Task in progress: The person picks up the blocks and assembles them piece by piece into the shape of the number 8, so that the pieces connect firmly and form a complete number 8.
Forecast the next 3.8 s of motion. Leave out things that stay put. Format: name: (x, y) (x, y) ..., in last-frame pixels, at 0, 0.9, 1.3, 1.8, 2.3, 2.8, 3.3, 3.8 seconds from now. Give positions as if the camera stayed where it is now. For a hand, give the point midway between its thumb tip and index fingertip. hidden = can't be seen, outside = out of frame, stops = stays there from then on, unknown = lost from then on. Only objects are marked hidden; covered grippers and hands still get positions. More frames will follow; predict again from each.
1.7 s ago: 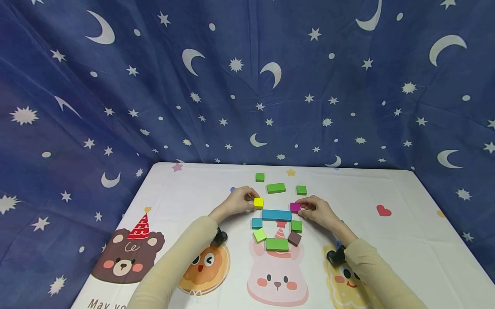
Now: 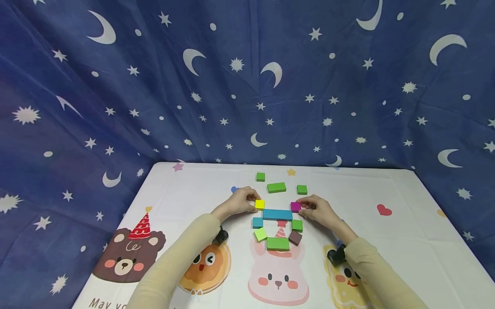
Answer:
right hand: (297, 206) (300, 206) (305, 203) (308, 194) (307, 188) (303, 188) stops

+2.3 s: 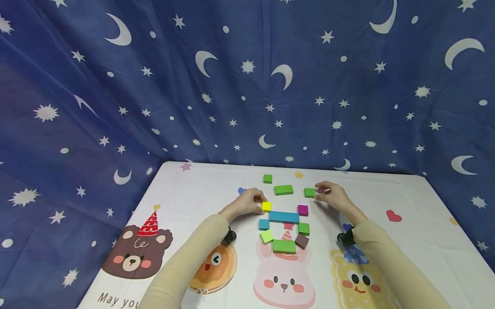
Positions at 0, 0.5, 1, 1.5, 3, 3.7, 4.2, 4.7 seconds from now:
green square block: (309, 192) (309, 193) (309, 192) (309, 192) (305, 196) (300, 197) stops
right hand: (315, 191) (311, 191) (310, 192) (310, 193) (306, 195) (301, 196) stops

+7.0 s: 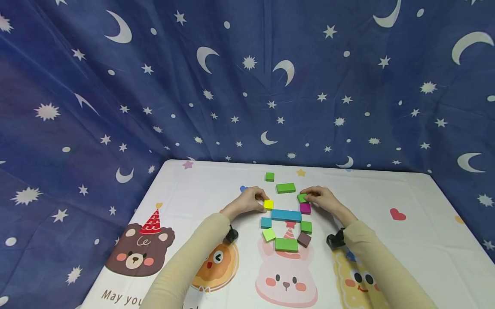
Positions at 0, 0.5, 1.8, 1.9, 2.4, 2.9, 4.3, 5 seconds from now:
left hand: (266, 206) (266, 207) (265, 202) (265, 199) (265, 188) (264, 178) (268, 177) (268, 178)

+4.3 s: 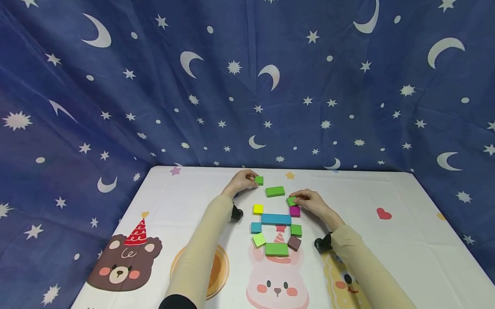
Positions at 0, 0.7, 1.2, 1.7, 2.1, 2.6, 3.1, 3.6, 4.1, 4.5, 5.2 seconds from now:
green square block: (259, 180) (259, 182) (259, 183) (257, 185) (257, 188) (259, 193) (261, 197) stops
left hand: (257, 180) (257, 182) (258, 182) (256, 185) (255, 188) (257, 193) (258, 197) stops

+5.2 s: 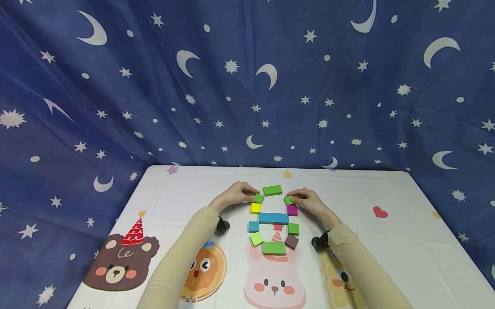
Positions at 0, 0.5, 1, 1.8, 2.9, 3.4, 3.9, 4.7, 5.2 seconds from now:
right hand: (289, 197) (289, 196) (289, 196) (289, 196) (292, 191) (285, 184) (278, 186) (275, 189) (275, 189)

